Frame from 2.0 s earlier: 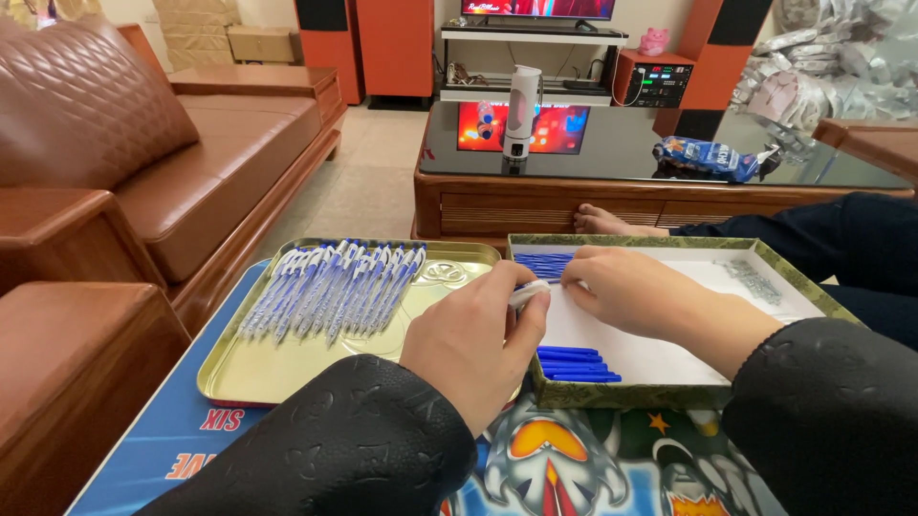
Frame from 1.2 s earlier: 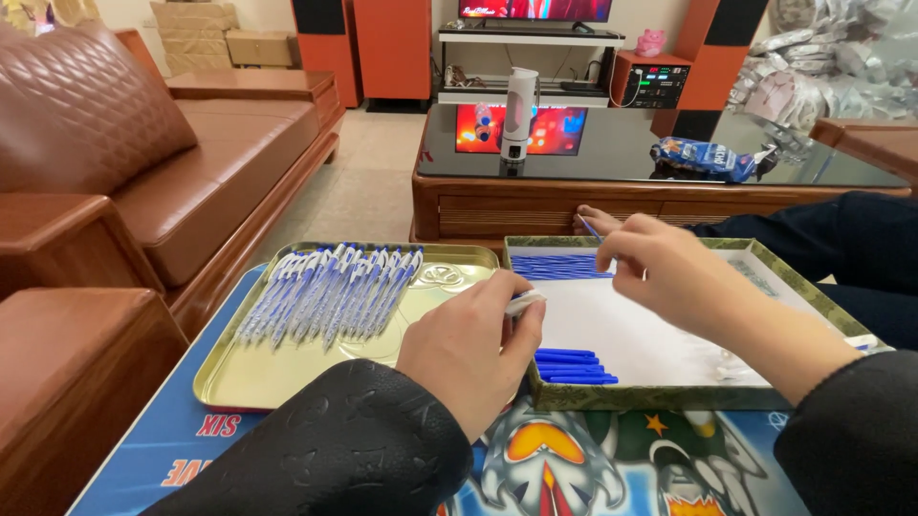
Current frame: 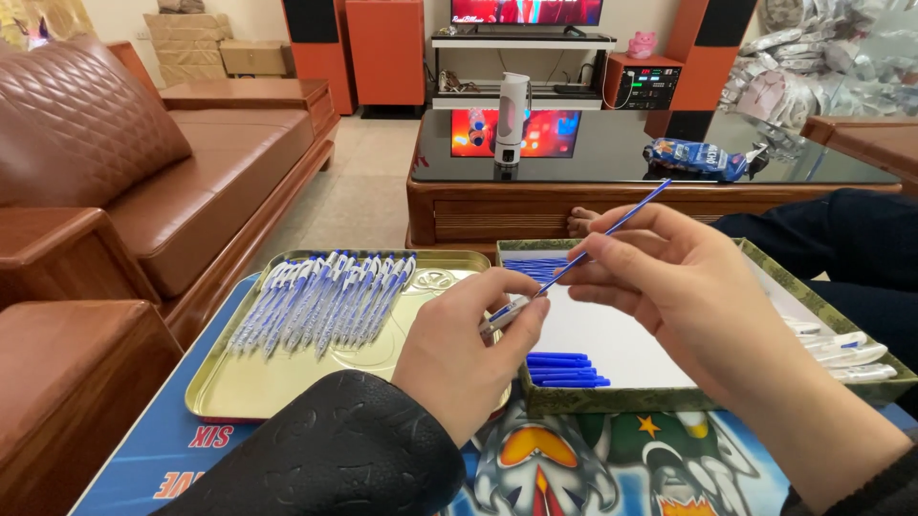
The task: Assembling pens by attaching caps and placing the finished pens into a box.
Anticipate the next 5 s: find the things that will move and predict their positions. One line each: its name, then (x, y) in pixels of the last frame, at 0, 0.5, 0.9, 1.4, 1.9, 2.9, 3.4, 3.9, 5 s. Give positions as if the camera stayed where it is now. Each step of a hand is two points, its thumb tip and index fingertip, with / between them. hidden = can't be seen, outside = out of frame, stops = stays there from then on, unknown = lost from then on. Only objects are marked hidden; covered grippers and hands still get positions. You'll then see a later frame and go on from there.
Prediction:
clear pen barrel with white clip: (503, 314) (496, 309) (497, 314) (491, 297) (503, 303) (496, 302) (495, 307) (488, 306) (508, 304)
blue pen plunger tube: hidden hidden (548, 354) (560, 335) (581, 250) (552, 264) (554, 261) (551, 266) (538, 287)
left hand: (540, 303)/(541, 300) (529, 297)/(530, 301) (528, 305)/(530, 304) (513, 296)/(500, 284) (513, 311)/(515, 295) (518, 298)/(509, 300) (527, 292)/(509, 304) (521, 284)/(504, 307) (513, 316)/(529, 292)
right hand: (594, 239)/(586, 234) (554, 341)/(545, 349) (556, 349)/(555, 359) (575, 336)/(571, 340) (571, 259)/(569, 251) (552, 258)/(540, 265) (552, 259)/(537, 264) (544, 271)/(527, 273) (544, 278)/(540, 297)

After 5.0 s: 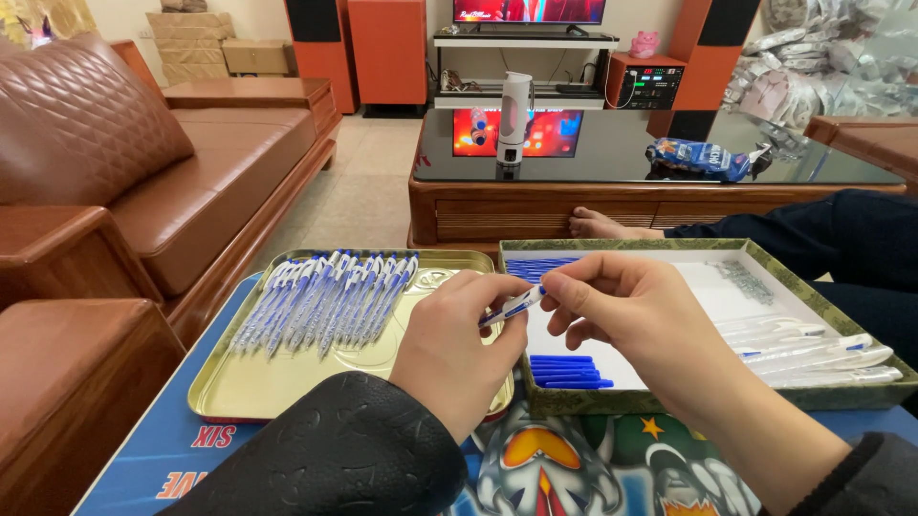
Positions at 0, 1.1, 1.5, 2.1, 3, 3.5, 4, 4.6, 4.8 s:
clear pen barrel with white clip: (511, 307) (496, 296) (464, 279) hidden hidden hidden hidden hidden hidden
blue pen plunger tube: (541, 290) (470, 278) (443, 266) hidden hidden hidden hidden hidden hidden
clear pen barrel with white clip: hidden hidden hidden (742, 329) (742, 329) (756, 328) (595, 271) (483, 257) (489, 265)
left hand: (516, 319)/(532, 294) (451, 247)/(430, 239) (436, 231)/(436, 248) (378, 290)/(344, 299) (453, 295)/(460, 299) (493, 296)/(506, 306) (560, 296)/(550, 276) (482, 262)/(504, 281) (492, 268)/(511, 281)
right hand: (547, 280)/(543, 299) (515, 335)/(498, 344) (507, 329)/(534, 387) (510, 345)/(506, 383) (760, 330)/(754, 333) (741, 324)/(734, 328) (641, 290)/(621, 299) (731, 252)/(742, 263) (713, 266)/(721, 274)

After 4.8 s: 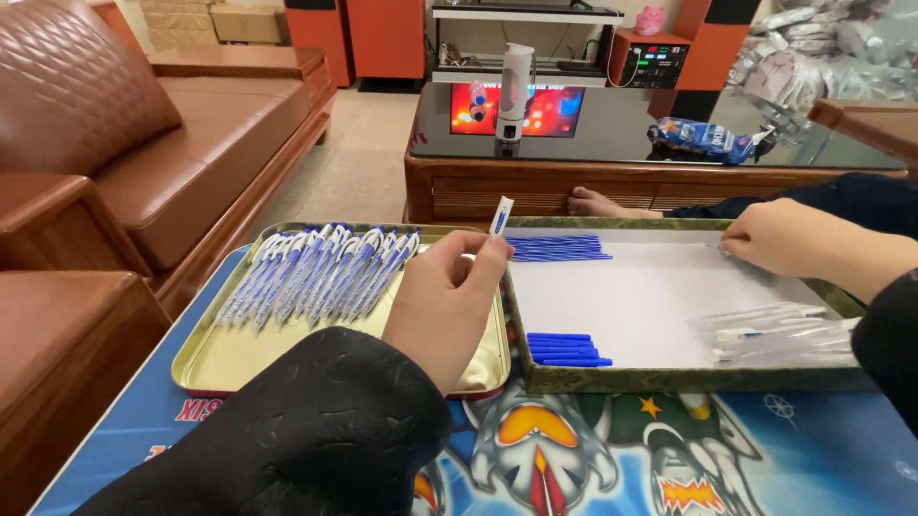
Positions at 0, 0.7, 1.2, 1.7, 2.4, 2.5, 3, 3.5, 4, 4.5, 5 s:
clear pen barrel with white clip: (496, 229) (548, 249) (581, 271) (560, 274) (556, 281) (553, 282) (552, 278) (555, 283) (527, 252) (555, 283) (556, 284)
thin blue ink refill: hidden hidden hidden hidden hidden (568, 257) (573, 265) (600, 259) (658, 246) (658, 231) (652, 233)
left hand: (496, 239)/(514, 254) (518, 262)/(547, 276) (553, 286)/(556, 298) (549, 282)/(534, 301) (551, 283)/(533, 300) (549, 284)/(534, 302) (550, 288)/(535, 303) (551, 288)/(536, 308) (535, 277)/(506, 249) (551, 291)/(547, 291) (549, 292)/(551, 293)
right hand: (719, 245)/(726, 253) (677, 269)/(678, 265) (586, 254)/(582, 251) (581, 263)/(572, 261) (579, 278)/(576, 276) (580, 281)/(588, 293) (586, 268)/(577, 270) (628, 278)/(610, 272) (636, 243)/(575, 242) (612, 233)/(565, 253) (622, 217)/(586, 243)

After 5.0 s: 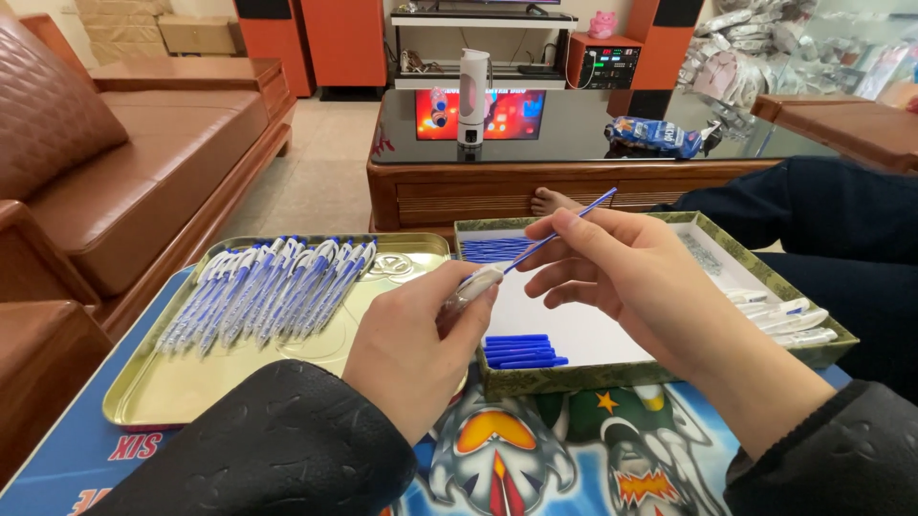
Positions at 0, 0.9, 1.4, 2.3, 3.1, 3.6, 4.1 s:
clear pen barrel with white clip: (475, 287) (470, 289) (461, 287) (460, 288) (452, 290) (455, 295) (457, 299)
blue pen plunger tube: hidden hidden (513, 336) (519, 247) (501, 271) (510, 266) (497, 275)
left hand: (491, 293)/(496, 294) (492, 288)/(493, 274) (480, 286)/(480, 287) (477, 287)/(481, 284) (478, 283)/(478, 285) (482, 285)/(485, 287) (488, 288)/(492, 277)
right hand: (556, 214)/(526, 242) (562, 213)/(532, 235) (538, 319)/(535, 321) (536, 263)/(518, 250) (494, 282)/(494, 272) (515, 247)/(492, 263) (508, 255)/(514, 282)

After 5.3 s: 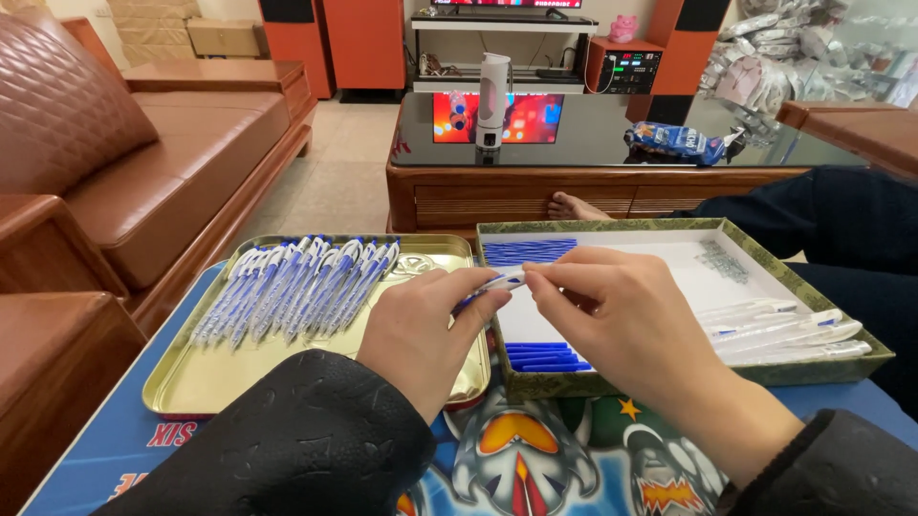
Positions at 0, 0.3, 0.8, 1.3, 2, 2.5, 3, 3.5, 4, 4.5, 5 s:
clear pen barrel with white clip: (495, 284) (483, 260) (296, 232) hidden hidden hidden hidden hidden hidden hidden hidden
blue pen plunger tube: (522, 274) (514, 242) (314, 216) hidden hidden hidden hidden hidden hidden hidden hidden
clear pen barrel with white clip: hidden hidden hidden hidden hidden hidden hidden hidden hidden (736, 317) (746, 258)
left hand: (504, 295)/(492, 277) (477, 280)/(466, 285) (312, 240)/(288, 255) (363, 251)/(358, 249) (374, 285)/(368, 266) (426, 344)/(410, 272) (418, 327)/(402, 258) (563, 374)/(544, 318) (574, 387)/(542, 313) (572, 388)/(544, 320) (575, 383)/(549, 311)
right hand: (528, 277)/(536, 306) (580, 253)/(557, 276) (552, 279)/(542, 308) (547, 290)/(534, 301) (572, 327)/(559, 327) (592, 363)/(582, 373) (578, 360)/(573, 364) (524, 334)/(518, 349) (550, 320)/(539, 324) (724, 317)/(718, 321) (710, 268)/(699, 273)

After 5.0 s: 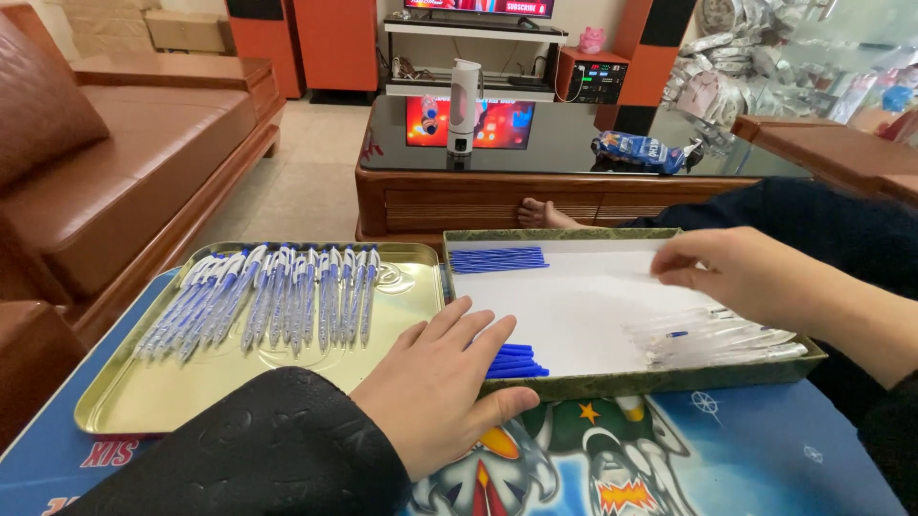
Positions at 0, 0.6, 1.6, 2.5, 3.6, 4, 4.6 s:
clear pen barrel with white clip: (696, 267) (513, 234) (337, 219) (396, 233) (459, 295) (454, 292) (450, 314)
left hand: (535, 391)/(512, 319) (475, 262)/(484, 251) (332, 184)/(365, 168) (406, 235)/(423, 221) (485, 287)/(497, 287) (477, 285)/(493, 286) (470, 308)/(481, 312)
right hand: (664, 276)/(654, 280) (542, 247)/(517, 238) (675, 265)/(683, 274) (659, 273)/(656, 275) (498, 265)/(486, 271) (500, 274)/(472, 268) (508, 291)/(504, 275)

